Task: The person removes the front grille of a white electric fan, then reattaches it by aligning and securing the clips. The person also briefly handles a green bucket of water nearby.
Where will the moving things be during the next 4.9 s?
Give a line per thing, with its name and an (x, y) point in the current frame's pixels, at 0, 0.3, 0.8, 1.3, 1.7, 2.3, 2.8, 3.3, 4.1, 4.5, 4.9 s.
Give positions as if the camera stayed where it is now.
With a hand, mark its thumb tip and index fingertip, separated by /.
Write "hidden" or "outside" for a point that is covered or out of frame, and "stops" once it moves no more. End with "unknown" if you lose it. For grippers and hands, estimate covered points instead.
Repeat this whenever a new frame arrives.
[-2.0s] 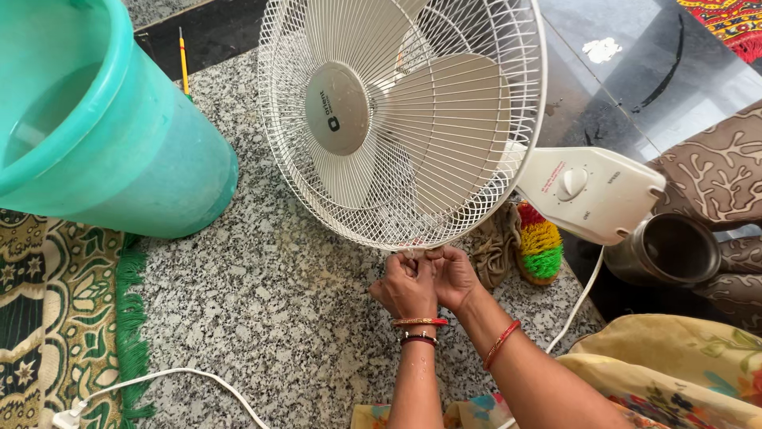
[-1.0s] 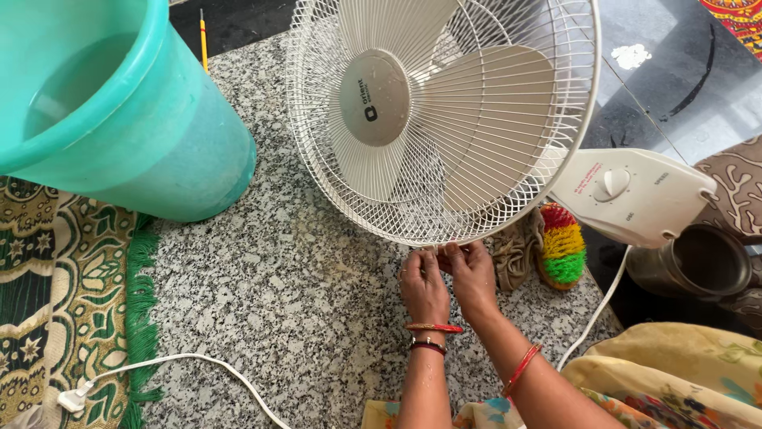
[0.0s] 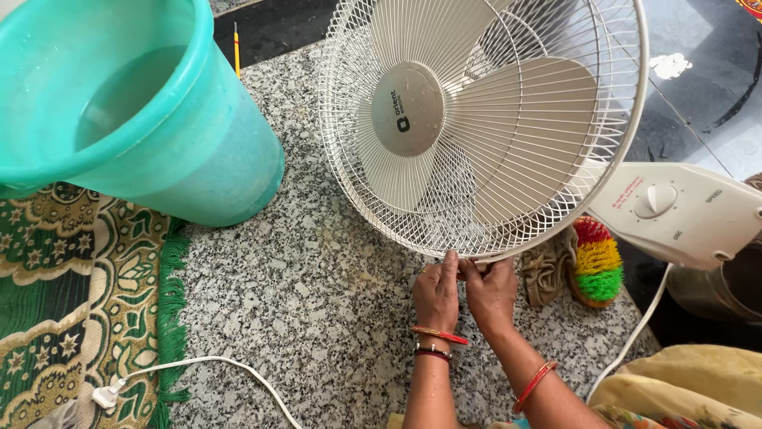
white electric fan: (522, 131) (506, 130) (503, 133) (503, 134) (500, 137) (507, 133) (506, 132) (510, 123) (502, 128) (505, 140) (492, 145)
white wire front grille: (457, 112) (440, 111) (439, 111) (440, 112) (439, 115) (444, 111) (443, 110) (452, 107) (448, 110) (449, 124) (434, 124)
left hand: (452, 255)/(457, 287) (489, 257)/(464, 273) (480, 258)/(454, 267) (452, 264)/(451, 268) (444, 256)/(443, 273) (454, 271)/(454, 269) (465, 273)/(455, 272) (346, 205)/(354, 218) (314, 162)/(324, 167) (321, 175)/(326, 178) (345, 197)/(352, 203)
right hand: (466, 260)/(479, 261) (465, 253)/(470, 262) (488, 259)/(475, 259) (475, 259)/(468, 258) (468, 259)/(461, 257) (472, 258)/(466, 255) (468, 266)/(467, 259) (475, 255)/(465, 253) (472, 261)/(462, 257) (468, 258)/(456, 253) (462, 252)/(445, 248)

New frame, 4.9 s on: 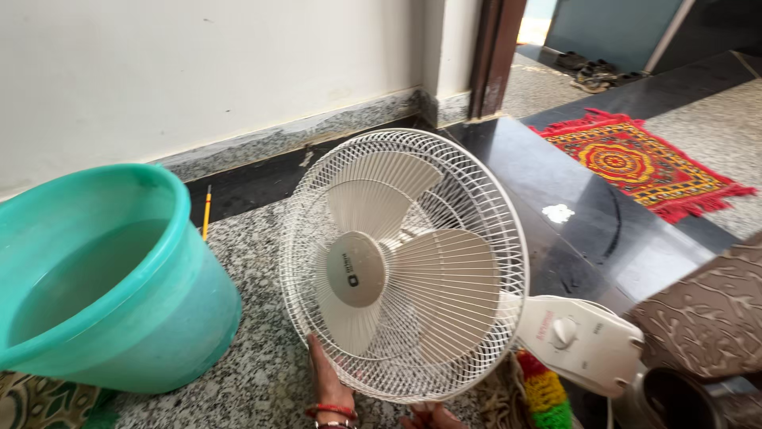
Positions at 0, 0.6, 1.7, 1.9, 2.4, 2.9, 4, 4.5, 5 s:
white electric fan: (438, 284) (419, 272) (433, 270) (431, 269) (435, 269) (432, 273) (436, 267) stops
white wire front grille: (388, 267) (375, 255) (386, 251) (385, 252) (386, 255) (384, 259) (387, 249) stops
left hand: (309, 341)/(316, 344) (394, 393)/(375, 384) (407, 403)/(399, 409) (409, 403)/(397, 400) (421, 395)/(416, 402) (429, 391)/(427, 400) (401, 387)/(410, 395) (409, 388)/(420, 391) (406, 383)/(417, 390)
right hand: (425, 389)/(408, 385) (419, 394)/(408, 389) (424, 402)/(426, 393) (424, 403)/(424, 396) (430, 408)/(427, 397) (438, 395)/(436, 390) (436, 390)/(435, 387) (432, 389)/(431, 391) (432, 388)/(429, 391)

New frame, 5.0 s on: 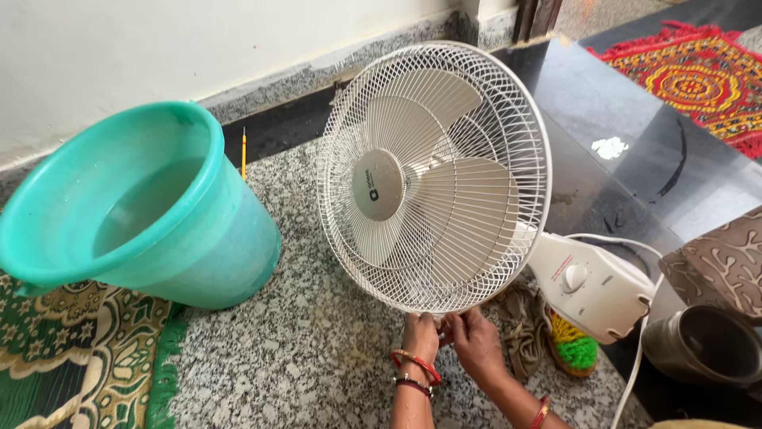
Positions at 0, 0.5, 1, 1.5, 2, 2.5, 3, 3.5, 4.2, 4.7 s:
white electric fan: (464, 199) (467, 204) (444, 227) (419, 269) (423, 283) (416, 284) (411, 288) (403, 289) (404, 297) (398, 281)
white wire front grille: (416, 180) (418, 186) (414, 209) (395, 246) (381, 250) (372, 258) (366, 261) (363, 263) (360, 269) (357, 257)
left hand: (427, 312)/(438, 318) (426, 307)/(433, 308) (403, 308)/(406, 319) (382, 328)/(378, 335) (370, 384)/(370, 397) (379, 389)/(395, 393) (372, 384)/(390, 383) (366, 393)/(386, 390) (371, 400)/(385, 389) (367, 403)/(378, 386)
right hand: (451, 316)/(449, 319) (441, 314)/(440, 321) (418, 315)/(416, 316) (395, 343)/(395, 339) (395, 410)/(394, 397) (395, 413)/(402, 412) (407, 408)/(421, 409) (407, 402)/(427, 383) (419, 427)/(433, 391) (444, 331)/(484, 283)

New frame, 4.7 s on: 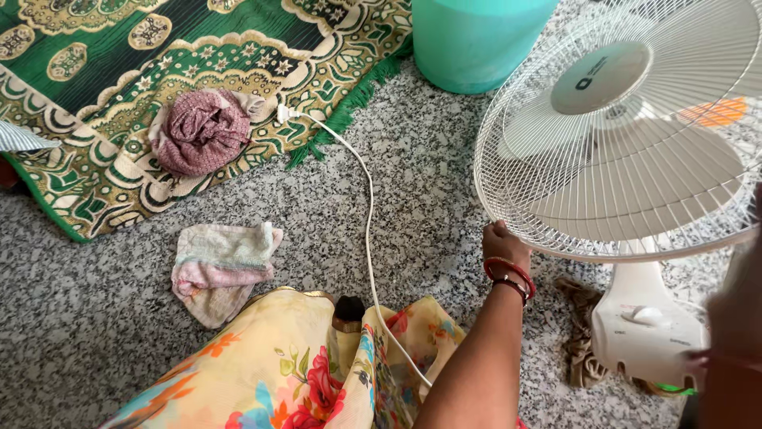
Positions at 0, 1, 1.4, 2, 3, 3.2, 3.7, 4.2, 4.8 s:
white electric fan: (625, 167) (627, 159) (634, 179) (563, 176) (561, 166) (559, 169) (560, 172) (564, 168) (573, 175)
white wire front grille: (617, 117) (621, 102) (670, 123) (614, 137) (615, 125) (613, 129) (612, 129) (616, 124) (624, 131)
left hand: (498, 223)/(509, 224) (464, 212)/(476, 223) (487, 167)/(488, 171) (544, 113)/(524, 126) (564, 153)/(544, 155) (560, 162)/(539, 161) (551, 177)/(530, 167) (548, 188)/(527, 176) (546, 203)/(525, 186)
right hand: (683, 209)/(745, 219) outside/(727, 170) outside/(722, 215) (641, 267)/(597, 219) (630, 243)/(607, 198) (630, 244)/(608, 201) (627, 240)/(606, 204) (626, 210)/(598, 189) (642, 221)/(620, 191)

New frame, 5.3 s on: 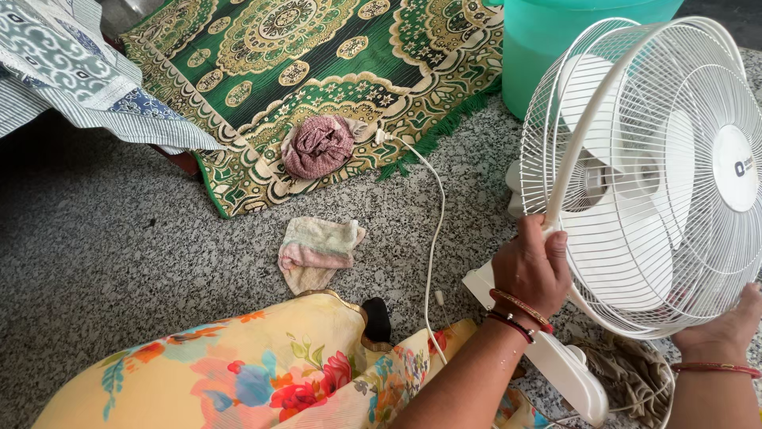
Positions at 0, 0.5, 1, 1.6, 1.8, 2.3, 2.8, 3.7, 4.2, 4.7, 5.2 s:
white wire front grille: (669, 176) (665, 179) (645, 175) (654, 175) (662, 179) (678, 182) (676, 186) (681, 189) (669, 183) (667, 184) (661, 180)
left hand: (560, 229)/(548, 220) (550, 192)/(534, 203) (517, 145)/(508, 166) (542, 184)/(525, 197) (545, 187)/(521, 201) (542, 180)/(531, 127) (543, 166)/(539, 109) (567, 173)/(568, 161) (585, 182)/(571, 171) (580, 176)/(568, 165) (571, 168)/(560, 161)
right hand: (754, 289)/(712, 263) (748, 295)/(710, 267) (731, 265)/(681, 240) (747, 259)/(691, 225) (746, 269)/(700, 239) (749, 290)/(715, 264) (741, 292)/(710, 275) (744, 293)/(712, 277) (733, 282)/(703, 264) (722, 282)/(707, 277) (711, 279)/(707, 283)

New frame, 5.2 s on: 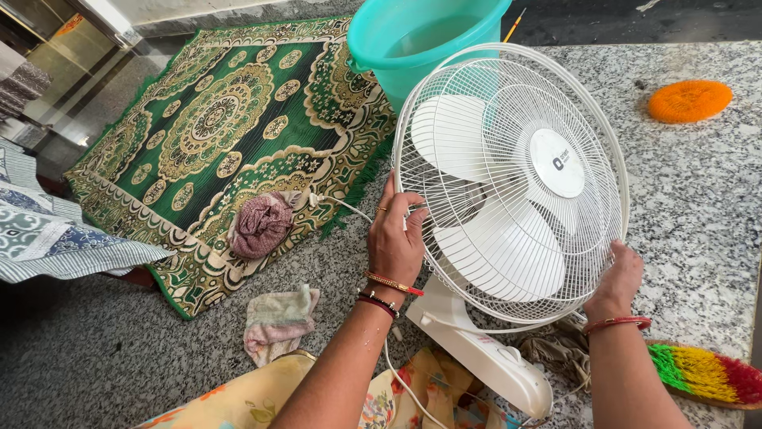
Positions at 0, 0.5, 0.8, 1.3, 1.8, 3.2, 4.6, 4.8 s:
left hand: (424, 204)/(419, 199) (428, 203)/(416, 197) (426, 202)/(414, 199) (428, 204)/(415, 199) (427, 203)/(414, 200) (428, 204)/(414, 201) (420, 204)/(382, 172) (419, 202)/(383, 172)

